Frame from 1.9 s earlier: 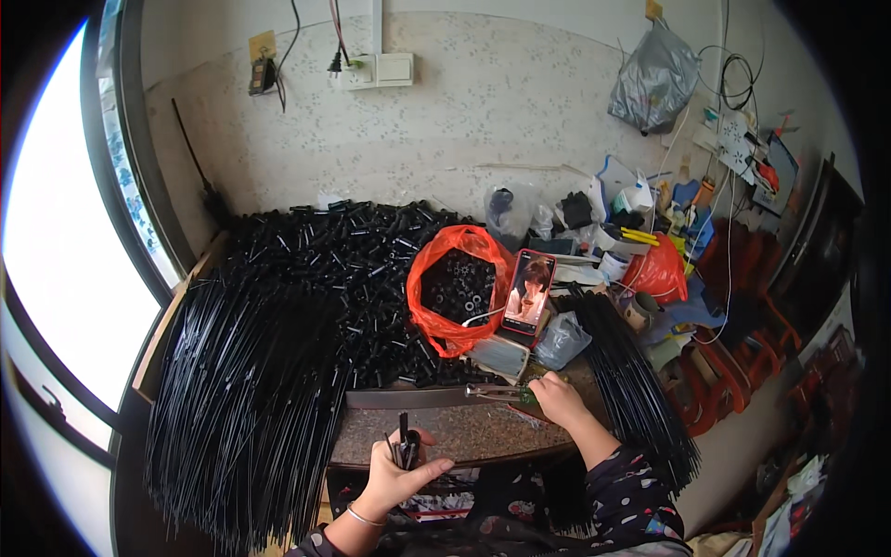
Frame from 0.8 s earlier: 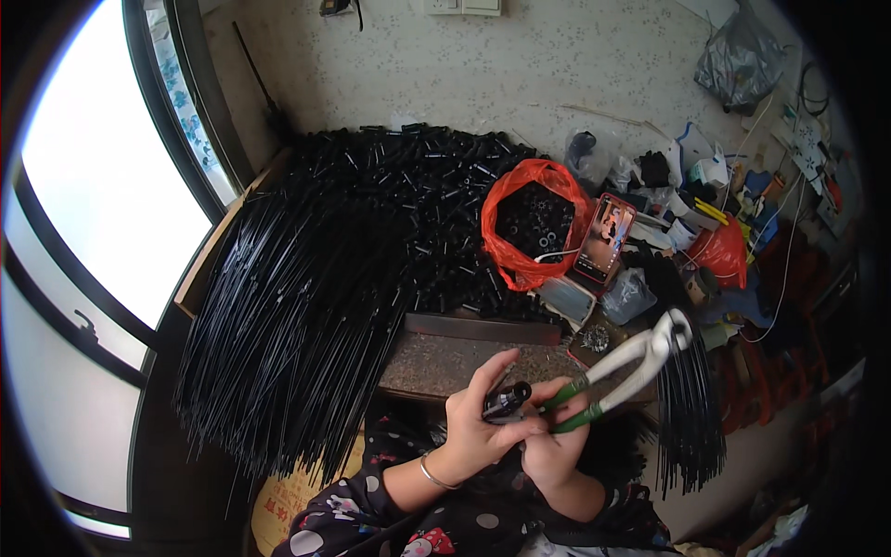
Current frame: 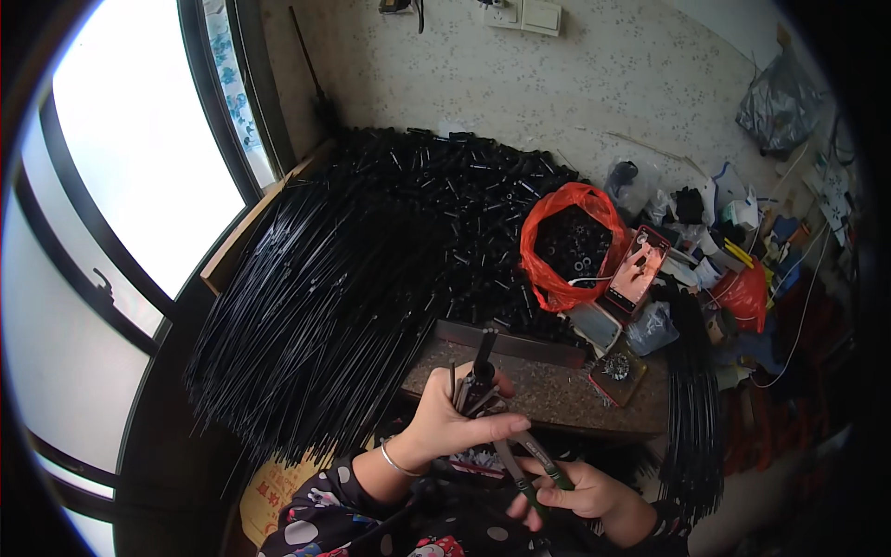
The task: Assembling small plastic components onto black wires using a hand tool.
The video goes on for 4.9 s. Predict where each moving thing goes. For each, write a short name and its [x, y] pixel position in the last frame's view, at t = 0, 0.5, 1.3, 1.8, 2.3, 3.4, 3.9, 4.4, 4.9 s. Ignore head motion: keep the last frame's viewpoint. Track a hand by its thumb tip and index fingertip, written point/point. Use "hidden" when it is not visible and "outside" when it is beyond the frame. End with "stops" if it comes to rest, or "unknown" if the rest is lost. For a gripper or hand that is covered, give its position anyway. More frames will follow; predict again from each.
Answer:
green-handled metal pincers: [526, 462] [538, 452] [570, 401] [582, 398] stops
bundle of black wire ribs: [476, 390] [485, 392] [427, 396] [513, 421] [551, 444] [578, 402] [524, 433] [517, 448] [540, 438]
round black plastic cap: hidden hidden hidden hidden hidden hidden [541, 393] [539, 421] [557, 411]
left hand: [525, 426]/[510, 397] [533, 421]/[513, 394] [472, 414]/[449, 403] [354, 369]/[380, 387] [490, 465]/[485, 450] [548, 255]/[548, 248] [531, 384]/[547, 378] [522, 420]/[538, 410] [533, 412]/[539, 389]
right hand: [537, 489]/[512, 465] [543, 476]/[539, 447] [569, 424]/[591, 415] [684, 438]/[673, 380] [626, 431]/[616, 413] [617, 361]/[609, 355] [554, 416]/[552, 403] [547, 431]/[555, 416] [562, 421]/[553, 401]

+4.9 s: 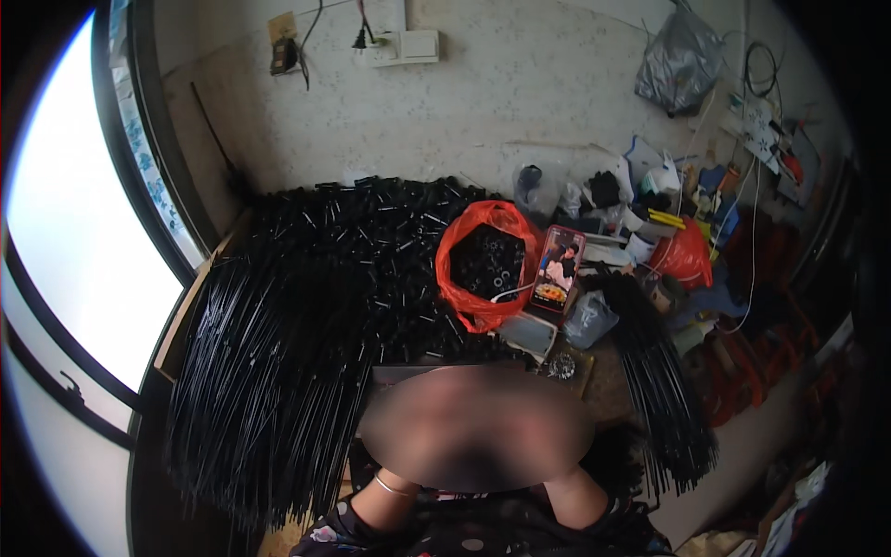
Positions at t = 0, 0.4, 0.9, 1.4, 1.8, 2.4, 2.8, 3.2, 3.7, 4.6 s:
green-handled metal pincers: [524, 407] [524, 407] [524, 407] [524, 407] [524, 407] [524, 407] [524, 407] [524, 407] [519, 419] [466, 485]
bundle of black wire ribs: [481, 455] [497, 444] [475, 455] [461, 476] [454, 478] [455, 478] [450, 481] [458, 479] [446, 476] hidden
round black plastic cap: [491, 427] [504, 417] [485, 441] [459, 435] [445, 433] [443, 435] [444, 448] [452, 444] [435, 450] hidden
left hand: [469, 433]/[468, 411] [493, 431]/[484, 424] [502, 456]/[482, 429] [462, 445]/[472, 427] [456, 452]/[449, 425] [456, 448]/[458, 427] [416, 451]/[460, 452] [458, 453]/[464, 445] [462, 452]/[460, 454] [408, 417]/[434, 401]
right hand: [501, 435]/[487, 418] [511, 427]/[510, 401] [497, 446]/[499, 438] [478, 445]/[487, 429] [460, 448]/[460, 442] [454, 448]/[460, 440] [452, 463]/[488, 418] [473, 460]/[483, 450] [539, 452]/[536, 434] [504, 510]/[482, 516]

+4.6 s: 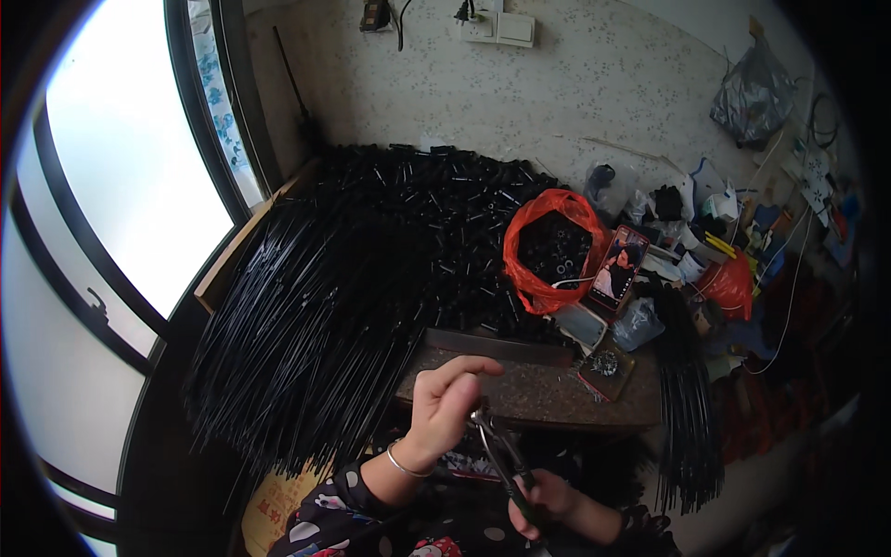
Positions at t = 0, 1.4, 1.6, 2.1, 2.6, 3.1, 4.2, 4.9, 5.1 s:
green-handled metal pincers: [505, 461] [515, 450] [523, 452] [572, 374] [572, 364] [595, 355] [615, 378] [531, 451] [537, 437]
bundle of black wire ribs: hidden [476, 413] [478, 412] [478, 406] [492, 402] [499, 423] [519, 435] [478, 414] [482, 406]
round black plastic cap: hidden [470, 395] [473, 396] [474, 395] [489, 392] [495, 413] [522, 421] [473, 402] [479, 395]
left hand: [476, 380]/[497, 369] [527, 423]/[506, 375] [522, 416]/[508, 383] [521, 403]/[508, 374] [532, 399]/[519, 376] [534, 418]/[529, 397] [555, 444]/[550, 369] [521, 413]/[509, 390] [520, 401]/[503, 386]
right hand: [535, 492]/[511, 495] [522, 491]/[506, 469] [535, 489]/[512, 459] [563, 412]/[566, 408] [597, 374]/[597, 371] [608, 371]/[613, 360] [537, 425]/[558, 407] [545, 485]/[525, 464] [551, 463]/[551, 439]

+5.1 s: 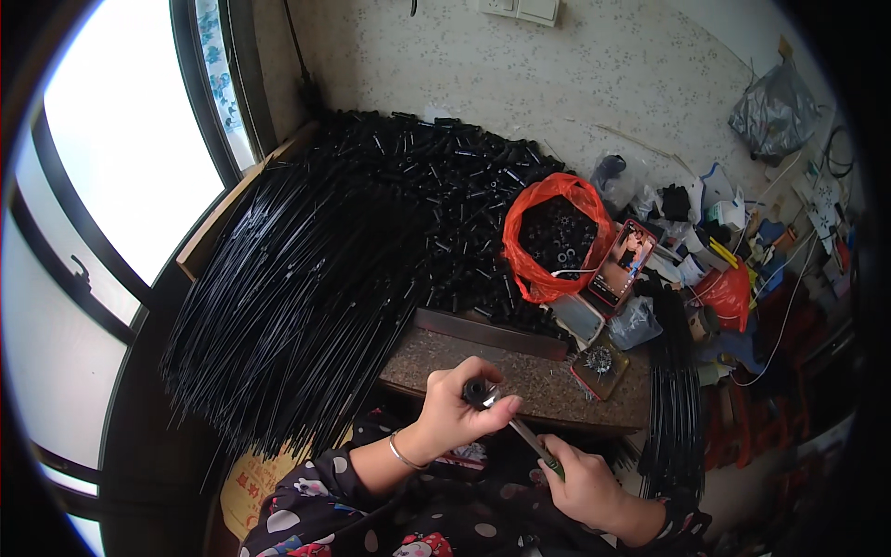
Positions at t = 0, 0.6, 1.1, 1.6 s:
green-handled metal pincers: [530, 439] [516, 445] [524, 383] [564, 389]
bundle of black wire ribs: [477, 402] [467, 405] [444, 421] [551, 414]
round black plastic cap: [475, 390] [462, 391] [438, 407] hidden
left hand: [518, 401]/[501, 382] [514, 402]/[496, 379] [477, 421]/[477, 393] [356, 406]/[342, 208]
right hand: [541, 466]/[543, 441] [512, 470]/[516, 430] [529, 408]/[549, 395] [561, 440]/[578, 398]

